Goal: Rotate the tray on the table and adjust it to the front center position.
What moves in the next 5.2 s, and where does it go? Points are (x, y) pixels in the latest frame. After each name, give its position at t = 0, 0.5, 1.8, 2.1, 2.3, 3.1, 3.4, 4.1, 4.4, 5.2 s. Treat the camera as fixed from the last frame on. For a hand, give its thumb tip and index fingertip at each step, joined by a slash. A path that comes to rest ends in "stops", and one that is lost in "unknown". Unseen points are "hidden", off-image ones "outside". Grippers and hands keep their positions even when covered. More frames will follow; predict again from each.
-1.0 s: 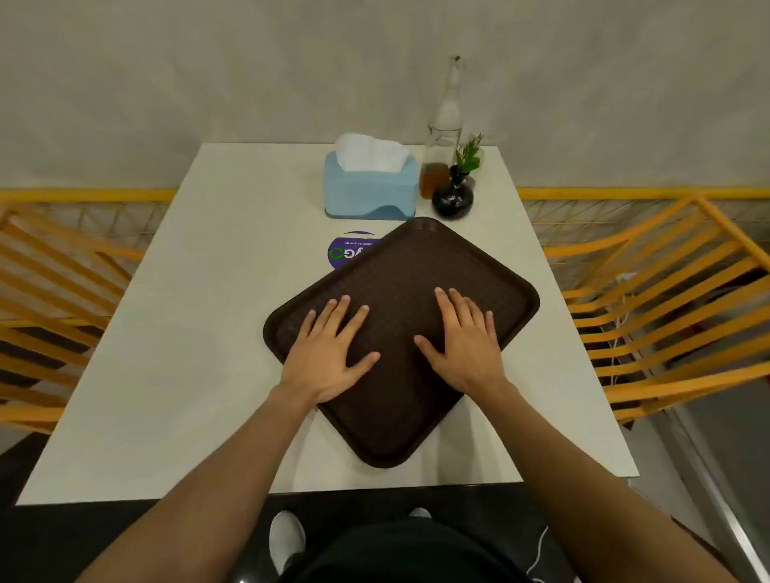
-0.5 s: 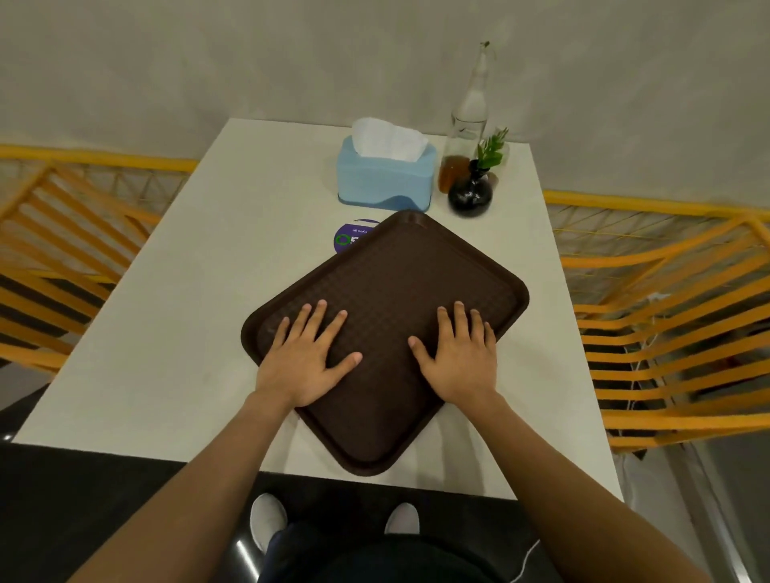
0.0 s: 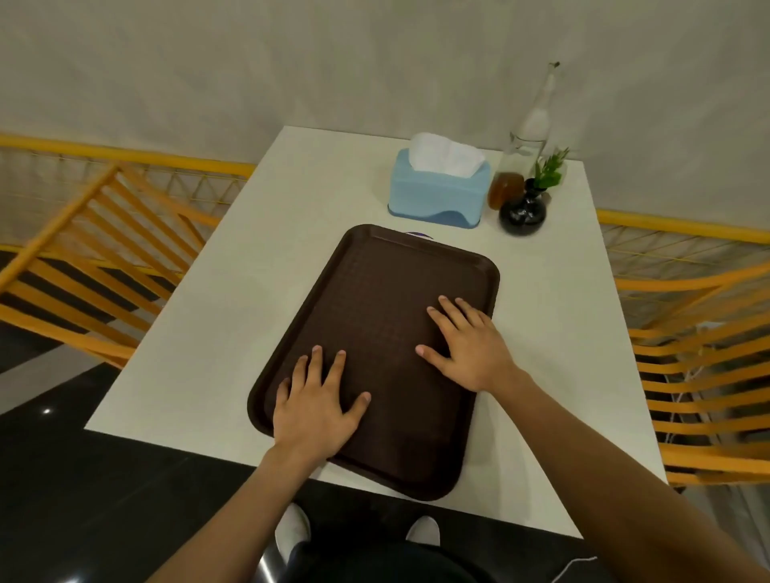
dark brown tray: (383, 349) (377, 341) (285, 301) (275, 291) (276, 282) (285, 296) (281, 292) (278, 295) (277, 298) (278, 268)
left hand: (367, 389)/(340, 347) (293, 333)/(286, 308) (195, 312)/(188, 293) (190, 291)/(184, 270) (193, 281)/(193, 257) (204, 296)/(203, 271) (200, 292)/(202, 265) (198, 296)/(198, 268) (196, 296)/(196, 267) (283, 251)/(287, 221)
right hand: (419, 344)/(432, 307) (461, 316)/(459, 319) (358, 301)/(373, 278) (344, 296)/(362, 272) (340, 290)/(360, 268) (328, 313)/(372, 287) (323, 308)/(368, 283) (319, 309)/(366, 285) (319, 310)/(366, 285) (386, 279)/(419, 265)

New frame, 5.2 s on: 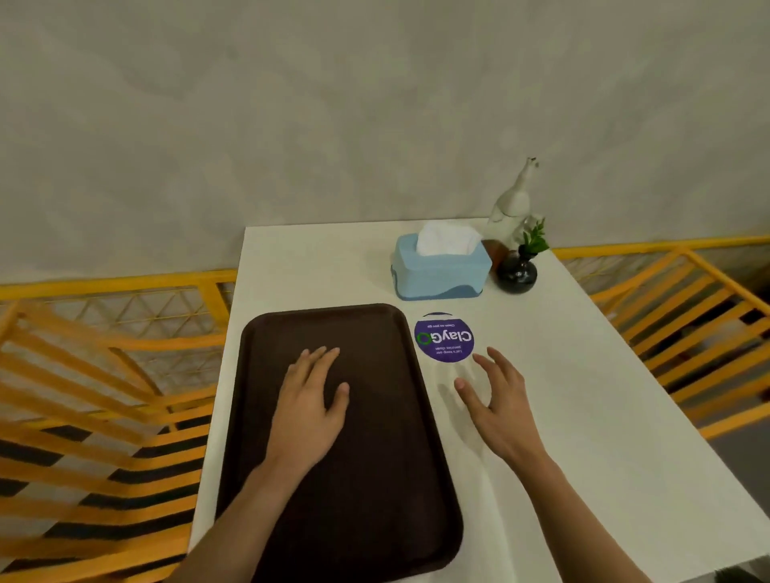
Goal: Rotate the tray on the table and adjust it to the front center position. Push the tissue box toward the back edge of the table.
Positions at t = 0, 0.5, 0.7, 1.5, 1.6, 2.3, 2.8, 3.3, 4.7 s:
light blue tissue box: (442, 264) (442, 264) (442, 264) (440, 265) (437, 258) (330, 242) (277, 241) (290, 242) (284, 226)
left hand: (343, 382)/(334, 346) (429, 302)/(402, 269) (433, 294)/(396, 257) (432, 290)/(404, 264) (428, 285)/(400, 259) (317, 271)/(286, 239) (259, 269)/(230, 236) (275, 263)/(252, 239) (263, 256)/(237, 230)
right hand: (459, 380)/(475, 355) (480, 286)/(492, 259) (471, 281)/(489, 251) (459, 290)/(476, 263) (457, 285)/(473, 257) (354, 268)/(375, 239) (297, 267)/(324, 237) (304, 255)/(329, 229) (306, 246)/(319, 228)

